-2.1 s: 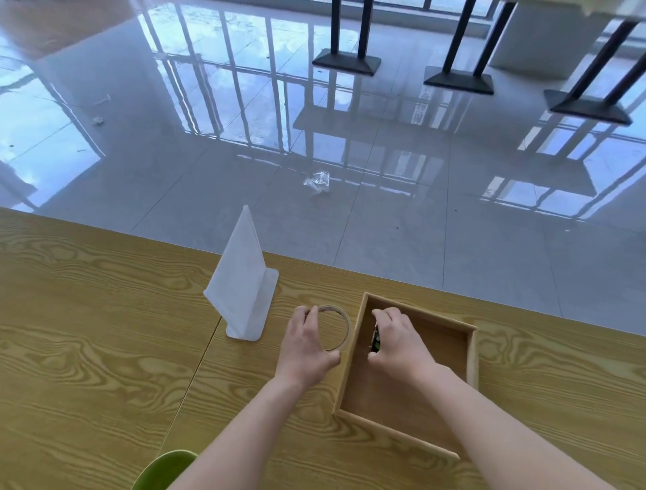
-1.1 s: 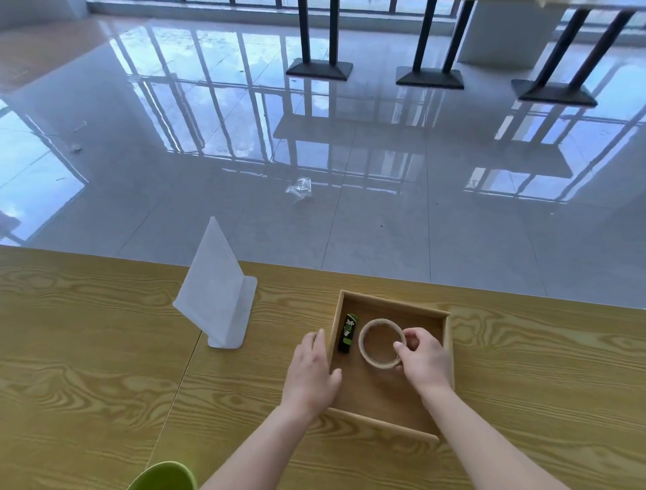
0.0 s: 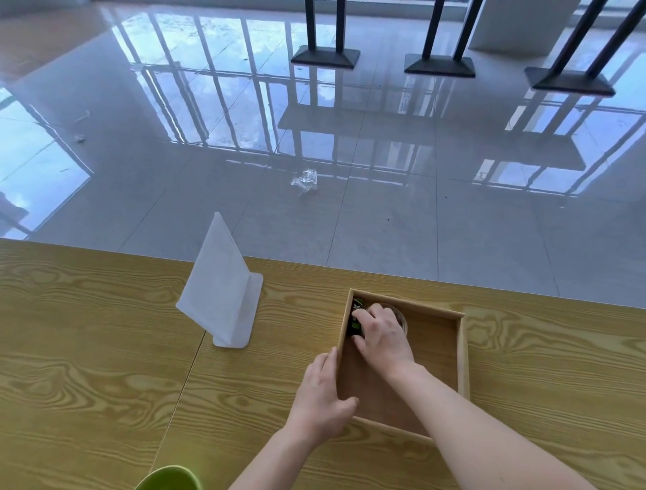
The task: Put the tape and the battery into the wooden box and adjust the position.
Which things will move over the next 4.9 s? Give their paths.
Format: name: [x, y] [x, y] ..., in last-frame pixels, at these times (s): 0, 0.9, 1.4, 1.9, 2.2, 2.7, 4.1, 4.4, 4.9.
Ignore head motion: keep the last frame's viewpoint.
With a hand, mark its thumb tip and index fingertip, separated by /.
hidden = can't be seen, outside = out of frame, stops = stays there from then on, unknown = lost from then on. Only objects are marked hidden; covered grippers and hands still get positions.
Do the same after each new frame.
roll of clear tape: [387, 323] [297, 298] stops
black and green battery: [356, 317] [275, 299] stops
shallow wooden box: [403, 364] [399, 365] [375, 354] [344, 335] [328, 330] [319, 327] [316, 327] [308, 325] [308, 325]
left hand: [357, 395]/[332, 343] [361, 421]/[325, 354] [342, 412]/[303, 354] [311, 391]/[272, 342] [292, 384]/[254, 340] [280, 381]/[251, 345] [273, 366]/[249, 326] [290, 364]/[271, 320] [351, 390]/[334, 333]
right hand: [354, 334]/[354, 316] [453, 373]/[469, 354] [441, 363]/[438, 350] [404, 337]/[398, 334] [385, 330]/[382, 323] [372, 331]/[374, 313] [362, 337]/[372, 317] [359, 345]/[369, 318] [398, 387]/[411, 344]

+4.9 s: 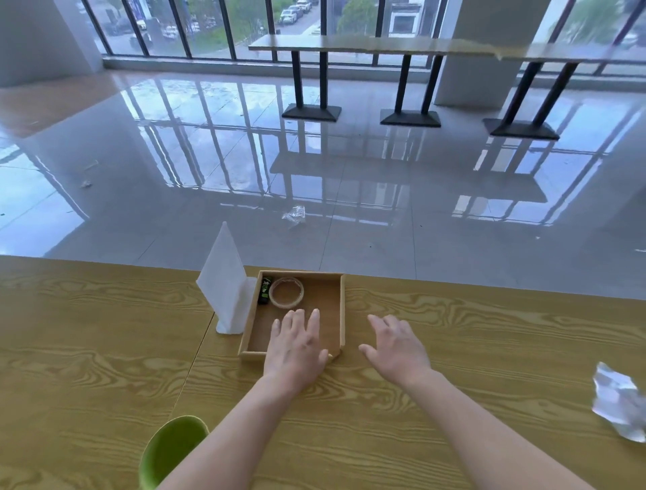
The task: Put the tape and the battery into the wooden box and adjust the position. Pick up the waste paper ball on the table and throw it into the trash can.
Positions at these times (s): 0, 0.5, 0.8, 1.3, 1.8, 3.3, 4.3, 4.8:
small white paper scrap: [632, 426] [632, 426] [632, 426] [632, 426] [632, 426] outside outside outside
left hand: [326, 345]/[313, 303] [411, 376]/[397, 328] [457, 399]/[448, 349] [529, 454]/[531, 397] [636, 485]/[629, 426] [627, 459]/[645, 468] outside outside
right hand: [361, 340]/[372, 312] [439, 378]/[448, 345] [491, 413]/[505, 381] outside/[609, 472] outside outside outside outside

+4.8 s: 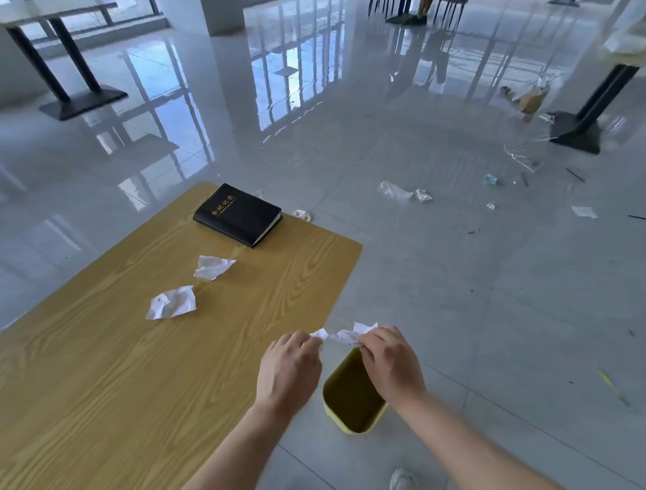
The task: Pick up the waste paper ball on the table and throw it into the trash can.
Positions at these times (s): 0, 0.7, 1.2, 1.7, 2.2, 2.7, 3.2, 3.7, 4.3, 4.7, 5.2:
pointed crumpled white paper: [354, 333] [393, 369] [378, 389] [374, 387] stops
small white paper scrap: [319, 335] [361, 383] [350, 412] [346, 409] [346, 406] stops
left hand: [307, 357]/[317, 351] [375, 375]/[378, 373] [357, 396]/[361, 395] [352, 398]/[356, 395] [351, 396]/[352, 389] [363, 386]/[360, 375] [380, 350]/[370, 326] [318, 361]/[297, 329] [175, 346]/[153, 315] [159, 331]/[147, 306] [172, 296]/[165, 292]
right hand: [365, 348]/[362, 349] [416, 370]/[414, 368] [394, 380]/[394, 385] [385, 382]/[385, 383] [381, 388]/[381, 384] [386, 376]/[387, 364] [404, 336]/[406, 319] [371, 314]/[363, 288] [243, 307]/[242, 286] [216, 285]/[216, 271] [200, 266]/[201, 260]

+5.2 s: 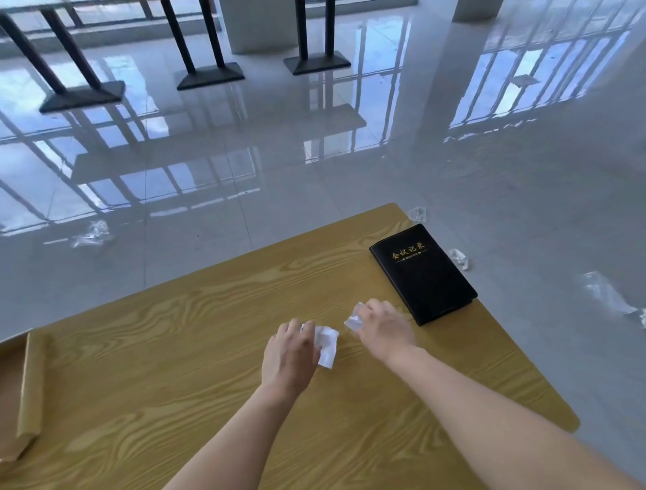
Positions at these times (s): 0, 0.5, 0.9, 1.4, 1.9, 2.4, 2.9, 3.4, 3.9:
large crumpled white paper: [323, 346] [323, 355] [330, 355] [333, 382] [366, 448] outside outside outside outside
crumpled white paper: [356, 319] [359, 327] [364, 325] [380, 354] [429, 426] outside outside outside outside
left hand: [316, 342]/[312, 329] [305, 342]/[308, 345] [310, 342]/[314, 343] [310, 370]/[315, 368] [340, 436]/[346, 440] outside outside outside outside
right hand: [357, 321]/[359, 311] [366, 325]/[364, 332] [368, 325]/[366, 334] [383, 357]/[383, 371] [435, 440]/[432, 449] outside outside outside outside

